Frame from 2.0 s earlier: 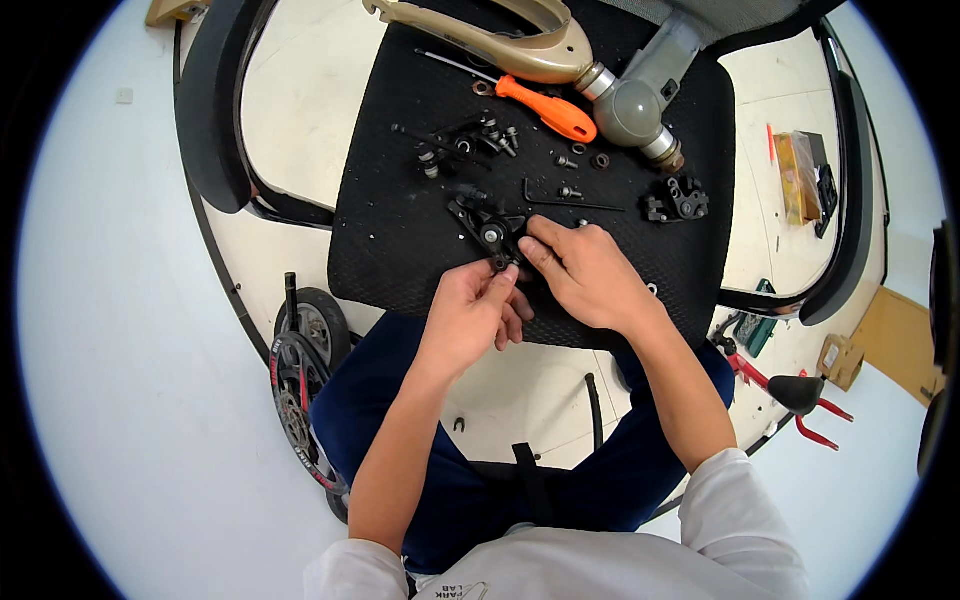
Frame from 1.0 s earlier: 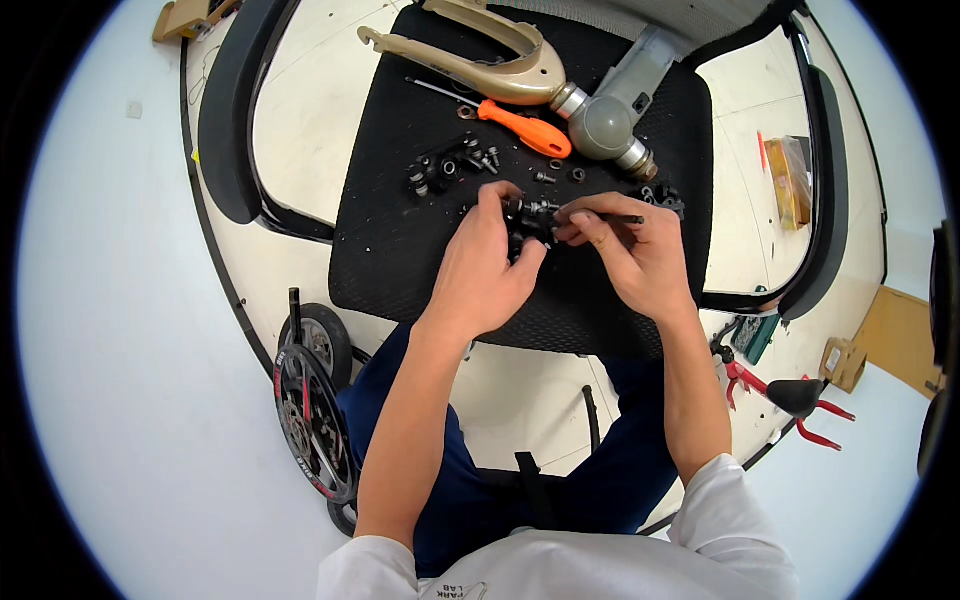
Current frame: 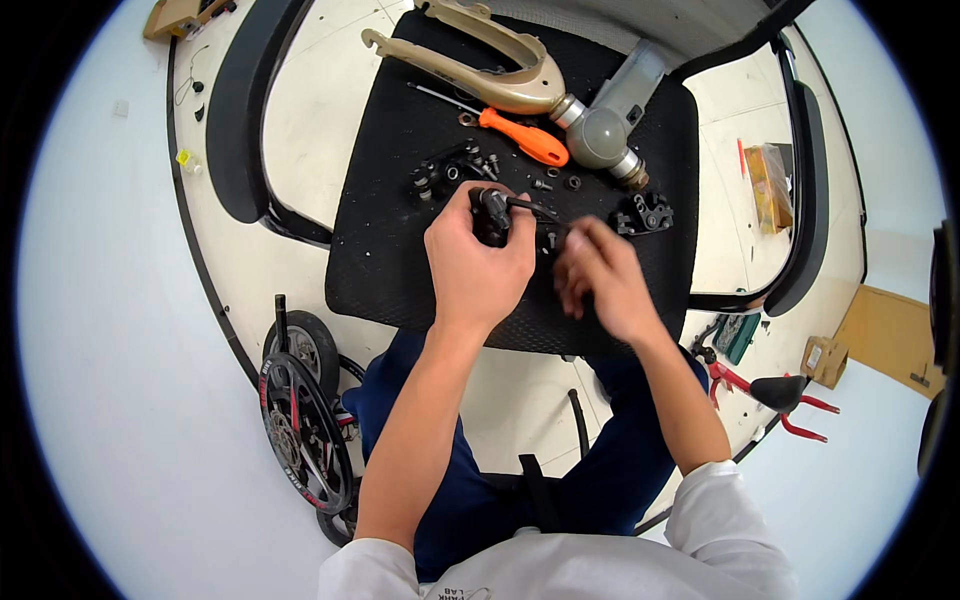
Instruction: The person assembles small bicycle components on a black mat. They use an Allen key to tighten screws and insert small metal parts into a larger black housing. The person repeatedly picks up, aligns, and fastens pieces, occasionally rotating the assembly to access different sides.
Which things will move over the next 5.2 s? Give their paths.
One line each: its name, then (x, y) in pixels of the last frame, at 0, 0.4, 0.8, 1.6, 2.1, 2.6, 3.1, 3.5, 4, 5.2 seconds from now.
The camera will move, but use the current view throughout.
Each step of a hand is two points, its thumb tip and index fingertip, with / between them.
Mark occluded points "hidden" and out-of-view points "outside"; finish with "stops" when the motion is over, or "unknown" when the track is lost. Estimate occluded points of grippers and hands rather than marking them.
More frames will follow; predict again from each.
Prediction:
black disc brake caliper: (492, 214) (525, 211) (558, 241) (525, 224) (542, 217) (560, 227) (581, 212) (598, 239) (586, 230) (580, 208)
long black Allen key: (543, 211) (570, 269) (644, 253) (597, 179) (613, 157) (621, 162) (656, 168) (655, 218) (663, 207) (629, 225)
left hand: (524, 202)/(513, 209) (537, 212)/(520, 215) (548, 249)/(532, 246) (551, 225)/(537, 230) (549, 233)/(555, 228) (570, 230)/(569, 229) (588, 226)/(586, 215) (612, 248)/(604, 230) (606, 237)/(596, 231) (584, 193)/(593, 178)
right hand: (572, 237)/(564, 255) (563, 327)/(566, 352) (682, 224)/(730, 277) (622, 121)/(614, 157) (604, 153)/(598, 164) (600, 194)/(598, 189) (659, 163)/(636, 199) (693, 161)/(685, 192) (686, 156)/(682, 190) (652, 157)/(652, 193)

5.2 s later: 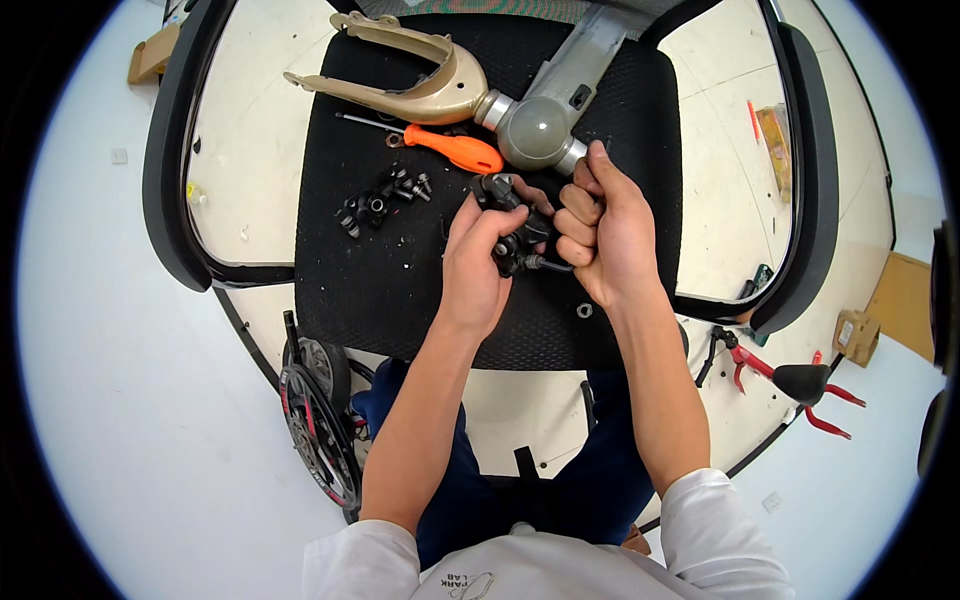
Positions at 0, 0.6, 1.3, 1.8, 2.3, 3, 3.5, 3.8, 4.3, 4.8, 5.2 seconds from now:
black disc brake caliper: (511, 222) (521, 225) (471, 229) (430, 245) (412, 221) (412, 229) (416, 225) (425, 228) (418, 238) (453, 209) (448, 250)
long black Allen key: (576, 232) (580, 242) (551, 239) (516, 240) (492, 229) (510, 225) (476, 232) (485, 230) (487, 230) (515, 187) (506, 208)
left hand: (512, 205)/(526, 184) (547, 236)/(542, 206) (461, 190)/(482, 192) (390, 178)/(439, 204) (402, 168)/(407, 184) (364, 158)/(408, 204) (352, 172)/(409, 209) (359, 179)/(423, 216) (365, 188)/(417, 215) (409, 196)/(442, 177) (460, 283)/(449, 234)
right hand: (601, 145)/(600, 191) (592, 161)/(596, 197) (571, 178)/(568, 177) (506, 249)/(539, 230) (489, 233)/(513, 259) (516, 219)/(560, 271) (472, 273)/(469, 237) (468, 274)/(467, 250) (467, 284)/(462, 258) (490, 251)/(496, 211) (487, 274)/(488, 238)

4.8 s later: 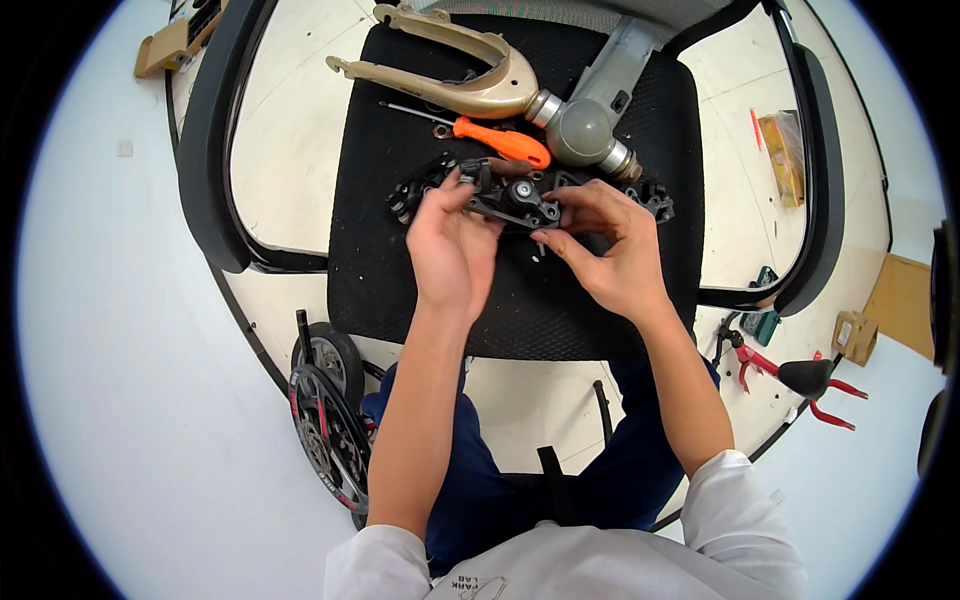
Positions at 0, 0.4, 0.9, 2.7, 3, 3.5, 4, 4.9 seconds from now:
black disc brake caliper: (510, 198) (497, 240) (481, 247) (499, 226) (503, 222) (505, 225) (433, 211) (495, 213)
long black Allen key: (567, 180) (555, 200) (565, 205) (541, 322) (559, 317) (551, 320) (499, 267) (553, 299)
thin black Allen key: hidden hidden hidden hidden hidden hidden (524, 231) (565, 213)
left hand: (470, 182)/(501, 166) (506, 273)/(496, 225) (497, 277)/(483, 236) (455, 162)/(505, 202) (451, 164)/(502, 209) (454, 162)/(508, 212) (393, 164)/(439, 188) (459, 162)/(502, 196)
right hand: (542, 240)/(548, 203) (537, 263)/(539, 228) (527, 271)/(527, 242) (530, 264)/(536, 251) (527, 264)/(539, 254) (530, 280)/(539, 258) (563, 233)/(572, 215) (559, 225)/(557, 221)

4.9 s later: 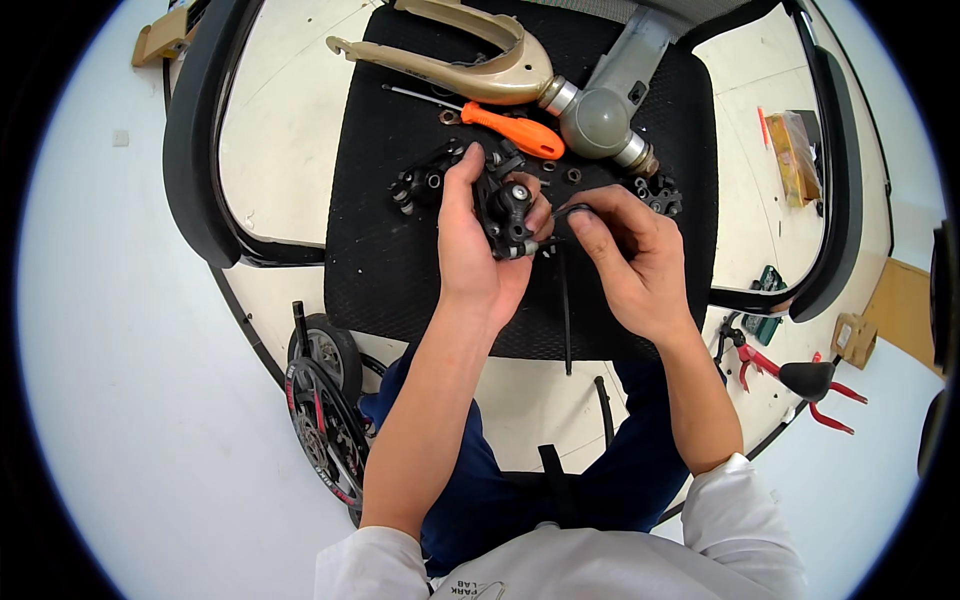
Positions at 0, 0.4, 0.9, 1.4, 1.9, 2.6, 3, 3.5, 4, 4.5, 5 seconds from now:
black disc brake caliper: (506, 207) (487, 198) (495, 215) (468, 200) (479, 199) (564, 219) (569, 223) (576, 232) (573, 236) (564, 253) (557, 306)
long black Allen key: (566, 300) (573, 294) (550, 219) (518, 223) (571, 245) (595, 319) (579, 310) (568, 319) (557, 318) (572, 353) (555, 404)
thin black Allen key: (579, 208) (584, 218) (555, 221) (556, 222) (611, 198) (618, 228) (602, 231) (598, 241) hidden hidden hidden
left hand: (467, 151)/(513, 189) (450, 146)/(502, 182) (458, 139)/(486, 178) (451, 143)/(464, 174) (433, 146)/(483, 161) (554, 156)/(565, 171) (557, 159)/(570, 179) (569, 170)/(581, 197) (562, 173)/(576, 201) (563, 174)/(577, 205) (577, 205)/(605, 253)
right hand: (574, 221)/(572, 216) (586, 230)/(579, 236) (542, 240)/(547, 238) (523, 228)/(531, 242) (579, 196)/(571, 224) (627, 218)/(658, 261) (598, 228)/(639, 262) (600, 236)/(642, 266) (592, 244)/(611, 269) (582, 256)/(609, 261) (574, 266)/(602, 249)

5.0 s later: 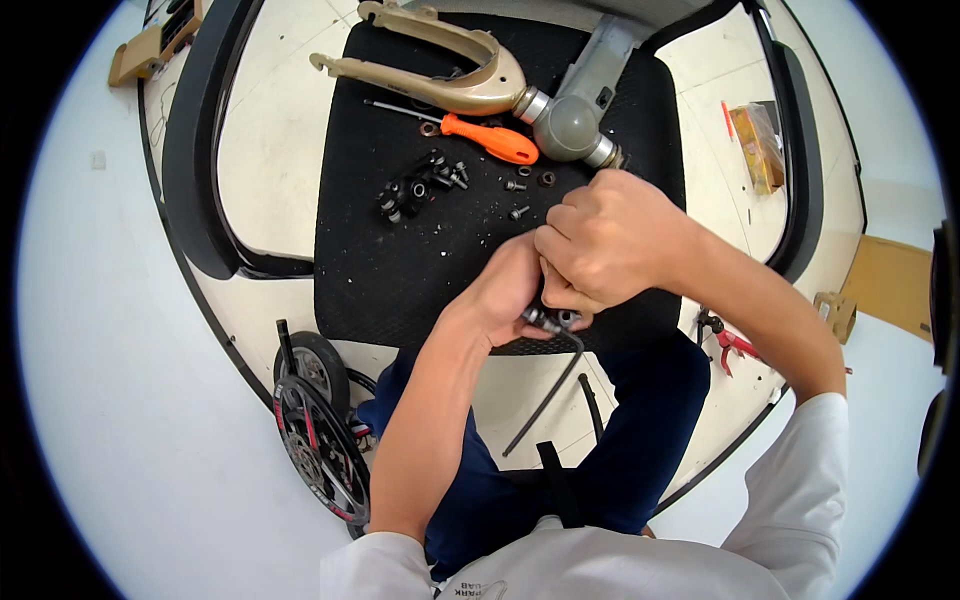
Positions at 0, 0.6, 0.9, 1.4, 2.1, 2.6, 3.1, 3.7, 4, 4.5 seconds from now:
black disc brake caliper: (543, 300) (521, 225) (531, 231) (536, 229) (532, 226) (531, 227) (531, 225) (555, 212) (556, 225) (539, 228)
long black Allen key: (549, 393) (562, 331) (564, 336) (564, 336) (565, 312) (571, 331) (577, 339) (634, 317) (575, 325) (561, 333)
thin black Allen key: hidden (601, 234) (581, 236) (580, 239) (582, 224) (569, 221) (581, 233) (605, 194) (587, 208) (581, 229)
left hand: (556, 205)/(584, 248) (488, 162)/(541, 203) (497, 164)/(561, 199) (503, 166)/(563, 203) (494, 167)/(547, 206) (491, 169)/(549, 196) (486, 177)/(547, 190) (530, 183)/(581, 186) (526, 165)/(561, 177) (501, 171)/(542, 164)
right hand: (557, 262)/(582, 244) (571, 267)/(570, 200) (550, 272)/(541, 212) (548, 282)/(547, 214) (571, 245)/(566, 223) (531, 276)/(549, 222) (525, 274)/(554, 222) (574, 223)/(567, 190) (556, 252)/(547, 199) (538, 269)/(541, 205)

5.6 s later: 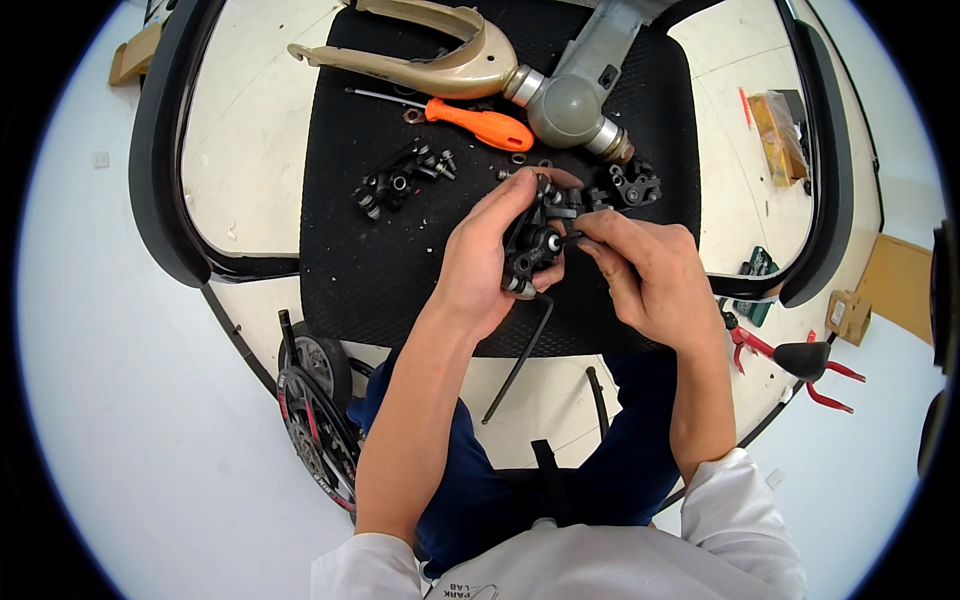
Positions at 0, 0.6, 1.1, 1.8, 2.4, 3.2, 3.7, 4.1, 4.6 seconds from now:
black disc brake caliper: (537, 240) (527, 226) (528, 227) (543, 245) (534, 226) (522, 217) (528, 237) (529, 253) (539, 244)
long black Allen key: (523, 355) (537, 339) (539, 327) (542, 310) (545, 291) (542, 300) (542, 300) hidden hidden
thin black Allen key: (581, 237) (570, 217) (570, 214) (590, 213) (570, 179) hidden hidden hidden hidden
left hand: (519, 170)/(572, 184) (488, 161)/(537, 157) (489, 191)/(498, 146) (528, 172)/(577, 182) (499, 153)/(546, 153) (487, 157)/(537, 152) (509, 169)/(567, 176) (521, 181)/(578, 181) (531, 224)/(581, 157)
right hand: (590, 252)/(580, 227) (578, 232)/(579, 219) (572, 235)/(568, 233) (583, 270)/(584, 234) (572, 227)/(577, 198) (570, 250)/(549, 220) (547, 268)/(539, 228) (548, 294)/(542, 245) (557, 266)/(558, 225)

